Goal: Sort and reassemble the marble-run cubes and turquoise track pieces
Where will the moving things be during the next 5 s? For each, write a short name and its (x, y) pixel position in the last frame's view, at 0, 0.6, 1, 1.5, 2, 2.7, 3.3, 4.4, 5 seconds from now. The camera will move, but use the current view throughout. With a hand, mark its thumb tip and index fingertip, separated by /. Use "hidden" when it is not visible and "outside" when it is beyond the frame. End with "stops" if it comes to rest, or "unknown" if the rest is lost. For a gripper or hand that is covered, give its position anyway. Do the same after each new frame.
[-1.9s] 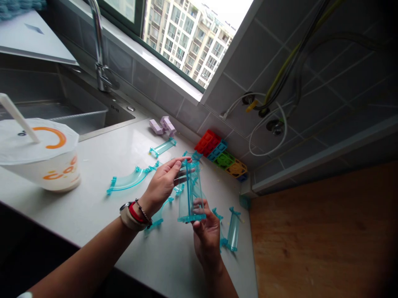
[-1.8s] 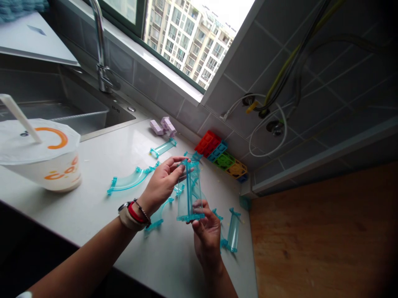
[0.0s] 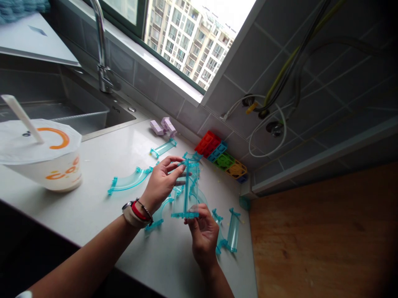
stacked pair of straight turquoise tracks: (187, 190) (184, 189) (186, 187) (187, 189) (185, 190) (183, 190) (188, 184) (231, 174) (233, 181)
left hand: (189, 167)/(185, 162) (189, 166)/(186, 161) (199, 176)/(187, 161) (199, 176)/(190, 164) (198, 177)/(189, 163) (199, 177)/(188, 162) (195, 175)/(185, 158) (196, 188)/(199, 181) (201, 194)/(204, 193)
right hand: (192, 217)/(189, 218) (188, 216)/(186, 215) (188, 213)/(186, 214) (189, 214)/(185, 214) (186, 213)/(188, 213) (185, 213)/(188, 212) (191, 212)/(185, 207) (229, 173)/(229, 170) (233, 180)/(233, 177)

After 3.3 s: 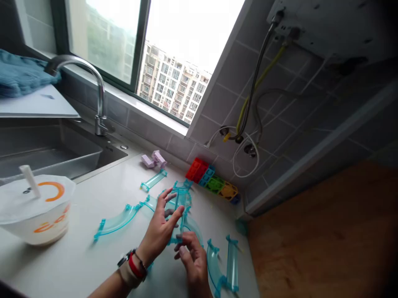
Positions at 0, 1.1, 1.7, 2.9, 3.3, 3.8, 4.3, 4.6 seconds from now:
stacked pair of straight turquoise tracks: (180, 215) (224, 198) (228, 205) stops
straight turquoise track: (233, 264) (233, 264) (233, 264) (233, 264) (233, 264) (237, 259) (241, 259) (238, 254)
left hand: (183, 206)/(174, 190) (185, 219)/(188, 211) (190, 225)/(194, 223) (191, 226)/(193, 224) (200, 252)/(198, 254) outside (212, 296)/outside (210, 291)/(199, 297)
right hand: (182, 248)/(177, 242) (221, 197)/(221, 193) (227, 204)/(227, 200) (230, 196)/(232, 192) (224, 253)/(229, 241) (233, 267)/(233, 253) (247, 264)/(243, 255) (245, 264)/(241, 256)

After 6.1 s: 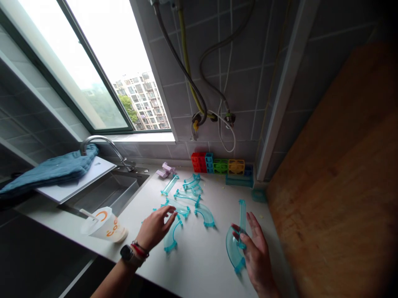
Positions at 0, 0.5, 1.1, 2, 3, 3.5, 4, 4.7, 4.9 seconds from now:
straight turquoise track: (243, 222) (250, 227) (244, 224) (229, 230) (229, 233) (226, 234) stops
straight turquoise track: (170, 185) (170, 184) (178, 205) (216, 228) (217, 232) (214, 233) stops
left hand: (177, 212)/(177, 211) (170, 188)/(167, 185) (181, 208)/(179, 219) (219, 241)/(219, 250) (217, 242)/(213, 242) (214, 241)/(211, 240) (214, 240)/(207, 234) (212, 239)/(209, 228) (212, 239)/(208, 228)
right hand: (243, 231)/(249, 215) (244, 230)/(243, 222) (239, 231)/(237, 220) (224, 239)/(222, 223) (227, 239)/(222, 225) (223, 241)/(222, 225) (222, 242)/(222, 224) (221, 245)/(219, 223) (221, 245)/(219, 223)

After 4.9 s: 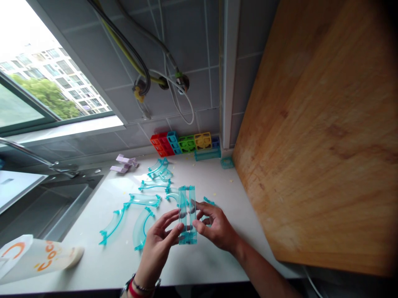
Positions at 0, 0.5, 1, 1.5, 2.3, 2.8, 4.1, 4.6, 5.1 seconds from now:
straight turquoise track: (192, 214) (192, 213) (192, 206) (204, 181) (202, 167) (207, 163) stops
straight turquoise track: (183, 215) (184, 214) (186, 206) (202, 178) (202, 165) (207, 160) stops
left hand: (183, 222)/(180, 211) (184, 220)/(180, 207) (181, 211)/(177, 198) (202, 190)/(201, 176) (199, 167)/(196, 162) (202, 163)/(199, 161) (196, 160)/(195, 152) (197, 152)/(195, 149) (195, 154)/(193, 151)
right hand: (193, 223)/(188, 202) (194, 221)/(191, 200) (196, 218)/(197, 193) (206, 204)/(201, 190) (204, 206)/(200, 194) (203, 208)/(198, 198) (200, 211)/(195, 202) stops

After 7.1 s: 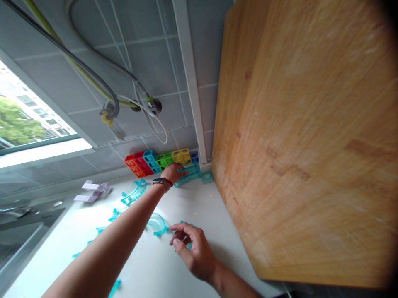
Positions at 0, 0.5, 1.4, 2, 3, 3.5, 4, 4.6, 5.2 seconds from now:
curved turquoise track: hidden hidden hidden hidden hidden hidden (117, 271) (117, 271) (124, 222)
left hand: (184, 171)/(182, 168) (183, 171)/(180, 169) (181, 171)/(178, 169) (182, 170)/(179, 168) (182, 170)/(178, 168) (160, 193)/(161, 199) outside (94, 294)/(92, 273) (98, 235)/(116, 226)
right hand: (174, 244)/(169, 232) (174, 244)/(168, 233) (174, 245)/(168, 233) (173, 245)/(167, 234) (173, 246)/(167, 234) (180, 235)/(175, 235) (180, 252)/(174, 252) (149, 245)/(146, 226) (160, 222)/(161, 210)

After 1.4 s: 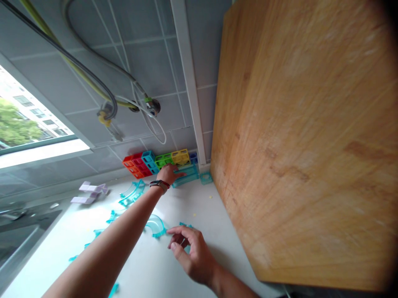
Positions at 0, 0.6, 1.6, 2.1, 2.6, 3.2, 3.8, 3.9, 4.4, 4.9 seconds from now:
curved turquoise track: hidden hidden hidden hidden (116, 274) (116, 274) (122, 224) (126, 225) (132, 229) (149, 234)
curved turquoise track: (156, 223) (156, 223) (156, 223) (156, 223) (156, 223) (156, 223) (158, 219) (157, 222) (151, 231) (145, 243)
left hand: (180, 171)/(177, 169) (181, 171)/(178, 169) (181, 171)/(177, 169) (159, 194)/(160, 200) outside (91, 297)/(89, 277) (96, 238)/(114, 228) (96, 241)/(116, 233) (95, 242)/(115, 230) (113, 249)/(126, 235)
right hand: (173, 248)/(167, 235) (172, 247)/(166, 236) (172, 249)/(167, 236) (179, 237)/(174, 237) (179, 254)/(173, 254) (148, 248)/(145, 227) (159, 224)/(160, 211) (158, 227)/(158, 213) (147, 229)/(150, 223) (138, 247)/(146, 229)

